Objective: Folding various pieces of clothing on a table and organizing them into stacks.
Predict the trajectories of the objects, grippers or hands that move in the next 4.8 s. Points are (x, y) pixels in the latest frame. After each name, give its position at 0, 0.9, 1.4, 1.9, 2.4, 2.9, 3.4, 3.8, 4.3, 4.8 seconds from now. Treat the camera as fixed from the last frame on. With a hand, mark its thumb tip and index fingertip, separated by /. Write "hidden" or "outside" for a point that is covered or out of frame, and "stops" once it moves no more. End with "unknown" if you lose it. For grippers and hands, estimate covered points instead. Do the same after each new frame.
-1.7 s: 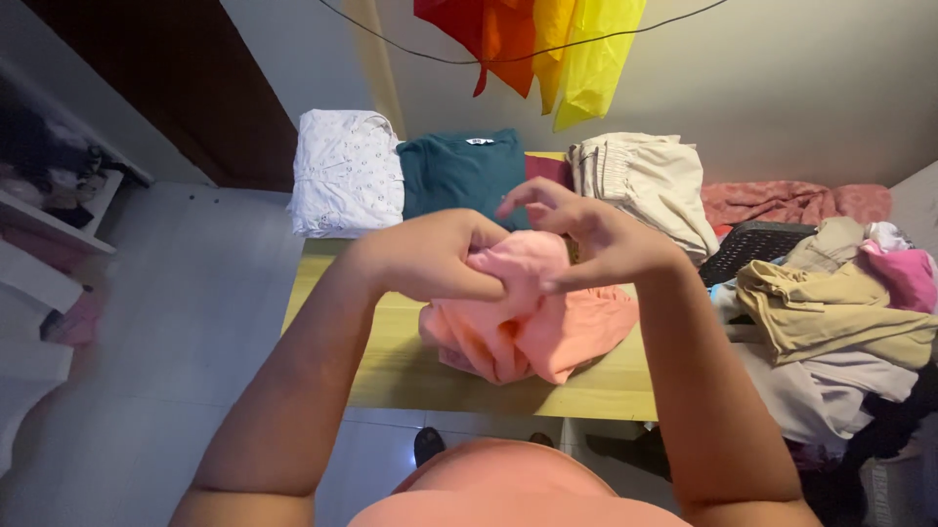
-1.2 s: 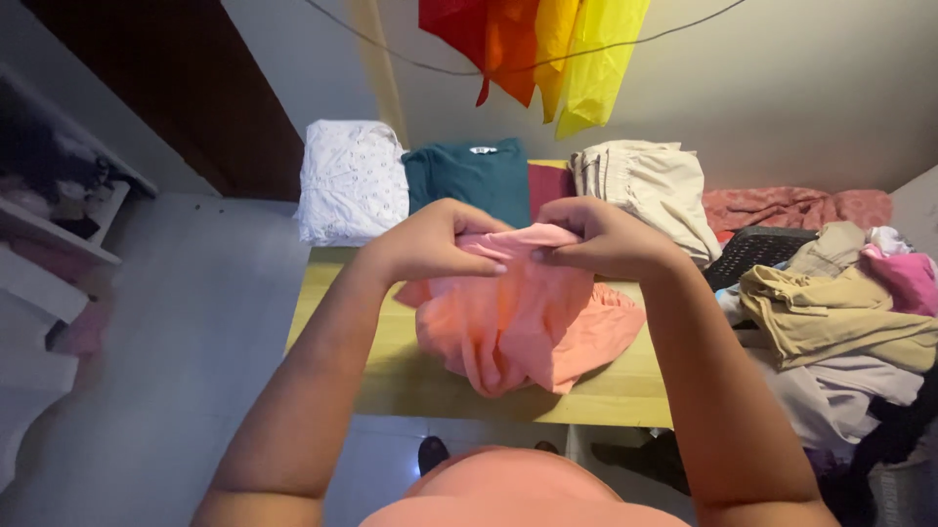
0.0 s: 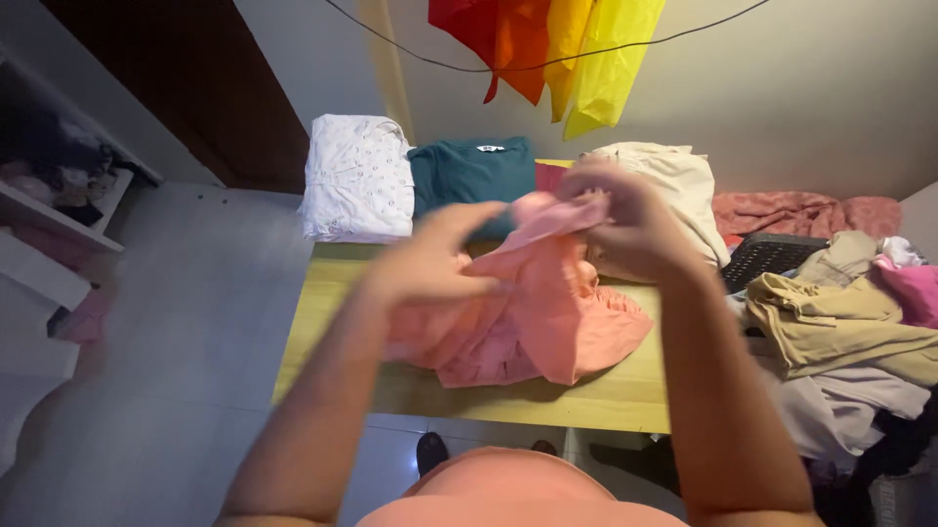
peach long-sleeved garment: (525, 300) (451, 274) (434, 280) (455, 311) (460, 276) (468, 265) (466, 250) (465, 287) (483, 289) (497, 255)
left hand: (489, 278)/(492, 221) (341, 179)/(380, 169) (272, 192)/(306, 192) (343, 338)/(332, 317) (249, 243)/(266, 241) (210, 223)/(228, 217) (116, 178)/(144, 158) (235, 229)/(250, 228) (230, 242)/(207, 193) (176, 227)/(127, 173)
right hand: (572, 220)/(572, 201) (534, 325)/(533, 275) (641, 214)/(640, 197) (572, 335)/(587, 334) (704, 200)/(652, 197) (725, 202)/(694, 205) (815, 177)/(829, 131) (730, 207)/(732, 176) (788, 226)/(787, 226) (830, 176)/(830, 165)

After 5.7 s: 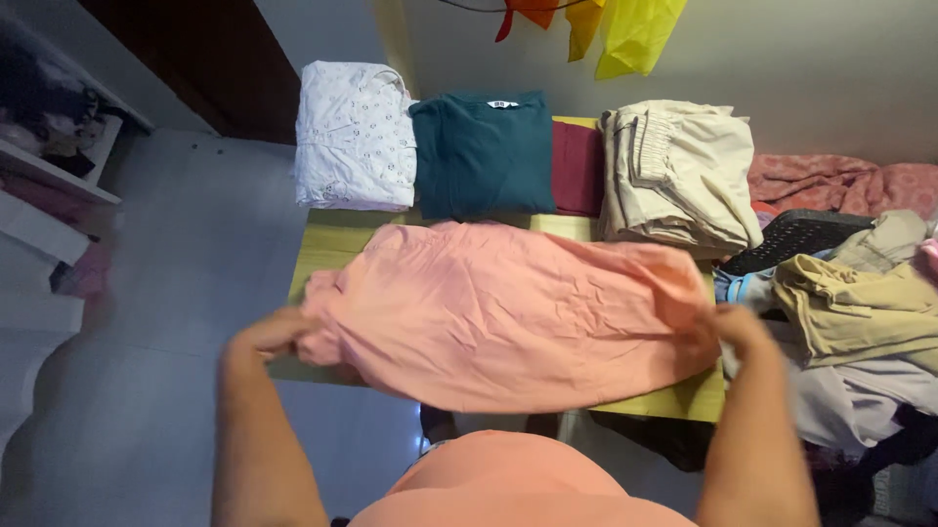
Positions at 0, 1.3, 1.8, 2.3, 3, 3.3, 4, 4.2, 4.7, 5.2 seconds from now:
peach long-sleeved garment: (510, 315) (517, 261) (542, 261) (530, 202) (507, 302) (505, 302) (521, 310) (514, 312) (521, 318) (517, 321)
left hand: (322, 320)/(329, 323) (182, 229)/(135, 158) (293, 225)/(283, 184) (224, 189)/(213, 140) (327, 296)/(298, 271) (333, 297)/(315, 276) (516, 275)/(492, 228) (521, 286)/(504, 247) (534, 287)/(518, 251) (548, 283)/(541, 242)

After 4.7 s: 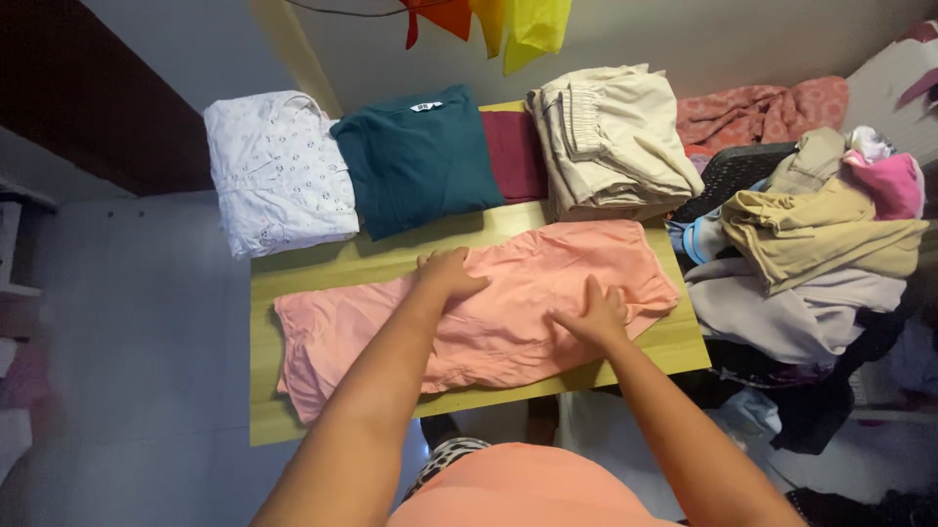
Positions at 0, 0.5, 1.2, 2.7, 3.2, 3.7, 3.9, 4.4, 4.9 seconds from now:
peach long-sleeved garment: (481, 315) (478, 319) (479, 314) (432, 326) (437, 328) (465, 319) (463, 317) (475, 316) (441, 328)
left hand: (486, 281)/(464, 248) (499, 275)/(483, 236) (469, 340)/(431, 299) (455, 341)/(431, 298) (441, 338)/(400, 315) (432, 298)/(430, 280) (400, 296)/(373, 252) (350, 342)/(382, 335) (338, 363)/(324, 358)
right hand: (550, 317)/(593, 273) (573, 313)/(605, 278) (538, 312)/(577, 274) (484, 311)/(486, 273) (528, 287)/(543, 285) (484, 304)/(463, 308) (426, 331)/(414, 329) (408, 343)/(410, 346) (483, 327)/(476, 308)

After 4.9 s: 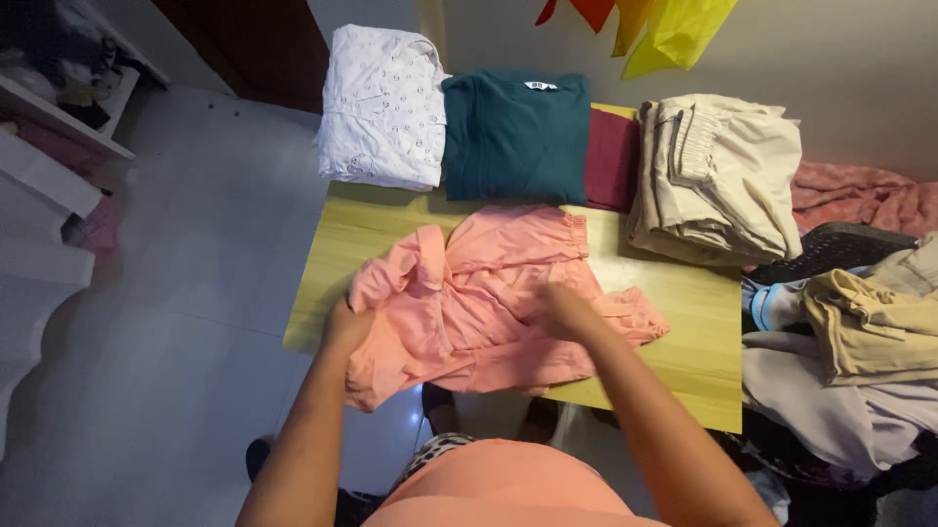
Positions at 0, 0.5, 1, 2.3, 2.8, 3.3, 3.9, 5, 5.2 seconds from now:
peach long-sleeved garment: (484, 305) (480, 290) (468, 289) (463, 283) (465, 279) (464, 290) (463, 288) (502, 286) (510, 289)
left hand: (377, 308)/(365, 299) (389, 254)/(384, 237) (460, 326)/(462, 322) (411, 270)/(403, 257) (435, 306)/(427, 274) (407, 266)/(419, 236) (373, 289)/(350, 285) (453, 292)/(432, 263) (463, 292)/(446, 283)
right hand: (527, 315)/(524, 295) (610, 336)/(628, 313) (581, 287)/(579, 271) (474, 279)/(482, 263) (428, 252)/(448, 215) (463, 263)/(474, 254) (488, 294)/(492, 283) (499, 293)/(527, 266) (471, 298)/(499, 277)

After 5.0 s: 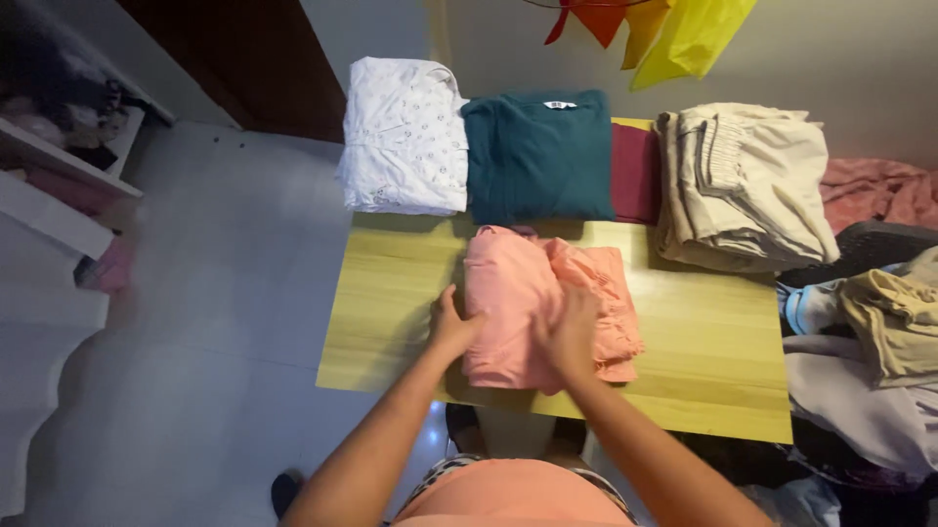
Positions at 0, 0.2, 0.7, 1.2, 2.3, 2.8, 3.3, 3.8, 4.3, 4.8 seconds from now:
peach long-sleeved garment: (542, 307) (549, 309) (577, 303) (582, 300) (608, 323) (608, 185) (545, 146) (566, 137) stops
left hand: (484, 313)/(461, 284) (493, 312)/(473, 303) (571, 339)/(563, 297) (563, 320)/(522, 298) (581, 320)/(532, 300) (580, 166)/(557, 167) (517, 173)/(490, 148) (658, 255)/(665, 252) (922, 331)/(931, 327) outside
right hand: (536, 313)/(563, 284) (508, 319)/(535, 297) (600, 303)/(589, 300) (580, 318)/(604, 283) (634, 326)/(652, 302) (653, 165)/(631, 164) (566, 173)/(585, 144) (756, 252)/(781, 238) outside outside

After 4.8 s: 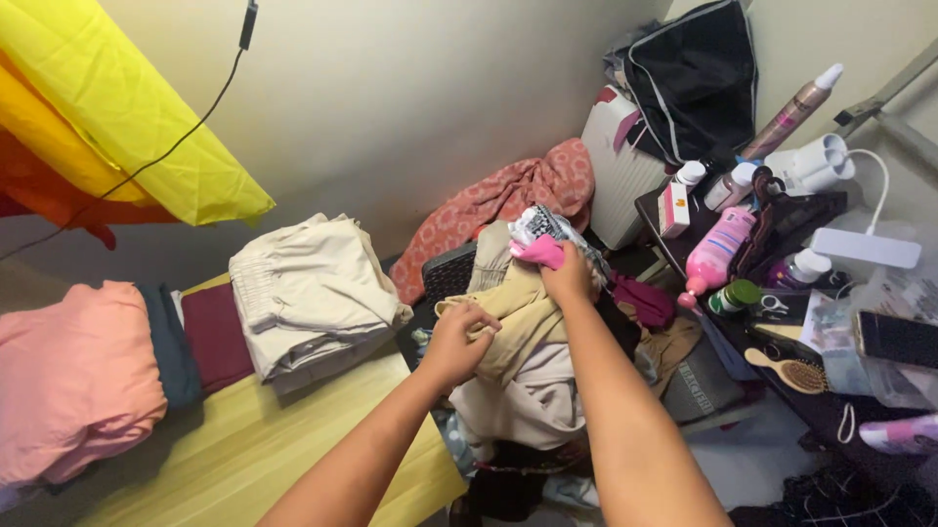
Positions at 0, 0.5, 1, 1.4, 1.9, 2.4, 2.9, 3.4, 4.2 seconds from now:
white shorts with black patterned waistband: (548, 230) (447, 297) (375, 390) (358, 397) (161, 520) outside outside outside outside
pink shorts with white trim: (541, 255) (417, 386) (384, 487) (417, 453) (384, 456) stops
left hand: (490, 333)/(494, 326) (397, 297)/(440, 296) (360, 427)/(370, 422) (391, 453)/(381, 419) (188, 488)/(157, 442) outside outside outside/(16, 514) outside
right hand: (540, 265)/(560, 241) (431, 384)/(445, 338) (407, 444)/(391, 403) (402, 386)/(408, 378) (175, 481)/(156, 472) (105, 487)/(68, 483) (27, 502)/(5, 483) (123, 445)/(112, 404) outside

